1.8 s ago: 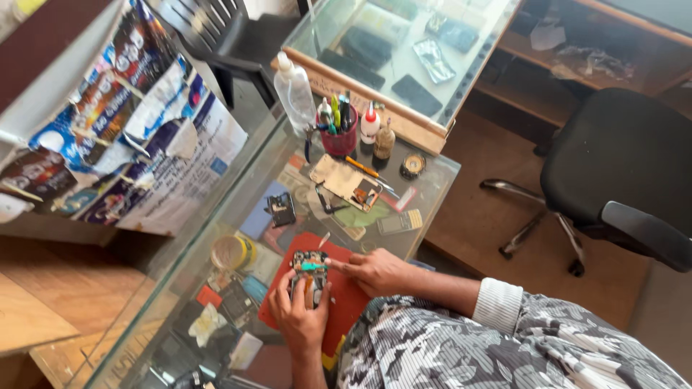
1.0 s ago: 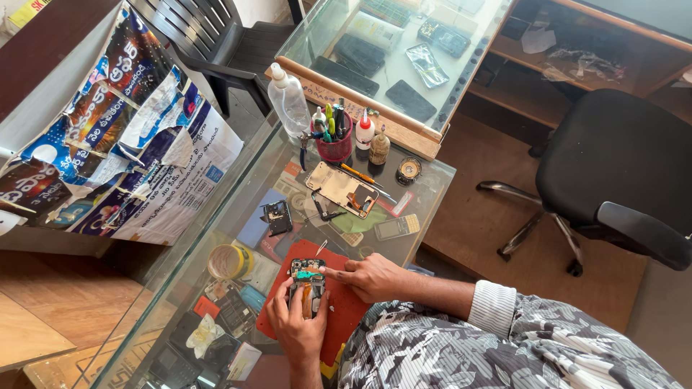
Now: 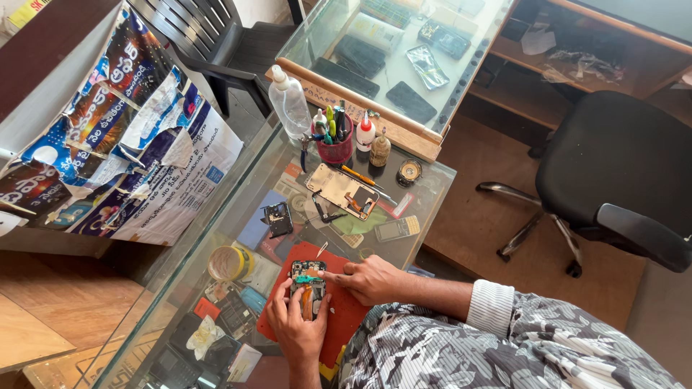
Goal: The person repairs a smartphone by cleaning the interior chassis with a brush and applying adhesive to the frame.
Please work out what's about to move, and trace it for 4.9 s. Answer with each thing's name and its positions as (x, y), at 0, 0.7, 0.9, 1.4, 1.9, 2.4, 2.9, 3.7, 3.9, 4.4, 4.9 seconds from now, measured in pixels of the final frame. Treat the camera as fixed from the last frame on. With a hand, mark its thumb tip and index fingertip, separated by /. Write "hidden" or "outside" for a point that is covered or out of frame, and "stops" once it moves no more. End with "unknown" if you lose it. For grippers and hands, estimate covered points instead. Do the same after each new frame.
opened smartphone chassis: (307, 287) (307, 286) (308, 286) (306, 285) (307, 276) (295, 283) (285, 281) (286, 275) (284, 275) (283, 275) (288, 271)
green toothbrush: (329, 280) (328, 280) (327, 280) (325, 279) (330, 270) (338, 276) (321, 276) (303, 270) (323, 272) (327, 251) (326, 252)
left hand: (325, 297)/(301, 289) (323, 297)/(302, 287) (323, 297)/(302, 288) (323, 295)/(301, 286) (326, 282)/(306, 275) (315, 291)/(294, 282) (308, 290)/(286, 284) (309, 285)/(286, 281) (307, 286)/(285, 280) (306, 283)/(285, 276) (311, 277)/(290, 279)
right hand: (351, 288)/(320, 270) (349, 288)/(318, 271) (349, 288)/(317, 270) (348, 287)/(316, 269) (353, 283)/(322, 265) (362, 287)/(328, 273) (347, 281)/(312, 271) (331, 273)/(301, 265) (350, 275)/(318, 267) (351, 255)/(323, 244) (350, 256)/(321, 245)

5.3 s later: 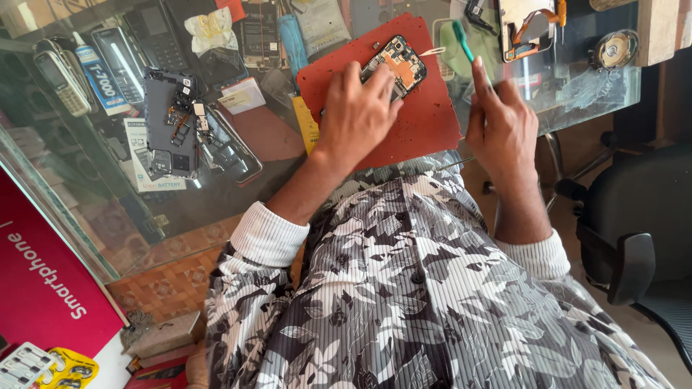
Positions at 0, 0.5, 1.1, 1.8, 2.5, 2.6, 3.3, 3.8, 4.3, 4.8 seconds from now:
opened smartphone chassis: (383, 77) (391, 78) (397, 81) (398, 83) (399, 83) (398, 83) (403, 87) (412, 97) (408, 104) (398, 92)
left hand: (400, 105)/(382, 78) (401, 107)/(376, 38) (407, 109)/(392, 49) (408, 108)/(392, 52) (407, 110)/(390, 51) (406, 109)/(391, 51) (385, 95)/(394, 57) (424, 112)/(411, 61) (414, 120)/(410, 61) (397, 119)/(399, 59)
right hand: (479, 98)/(476, 56) (415, 57)/(423, 49) (414, 48)/(426, 51) (414, 50)/(426, 50) (419, 60)/(428, 48) (418, 59)/(426, 52) (419, 65)/(427, 60) (429, 73)/(430, 57) (427, 71)/(438, 65) (422, 58)/(428, 51)

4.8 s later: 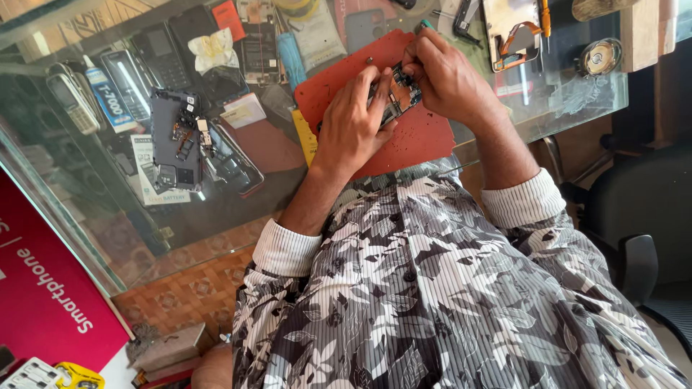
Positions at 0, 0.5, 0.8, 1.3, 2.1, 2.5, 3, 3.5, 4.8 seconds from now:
opened smartphone chassis: (389, 99) (390, 101) (401, 124) (414, 161) (367, 140) (368, 141) (394, 151) (398, 154) (414, 156)
left hand: (391, 124)/(388, 68) (397, 125)/(383, 65) (414, 142)/(391, 84) (399, 140)/(402, 128) (349, 98)/(351, 95) (353, 101)/(355, 93) (385, 128)/(386, 108) (402, 145)/(397, 120) (414, 146)/(410, 124)
right hand: (410, 66)/(415, 59) (426, 61)/(423, 50) (433, 93)/(429, 80) (436, 122)/(435, 105) (493, 48)/(492, 44) (447, 65)/(448, 54) (444, 84)/(449, 83) (413, 130)/(430, 128) (454, 125)/(466, 122)

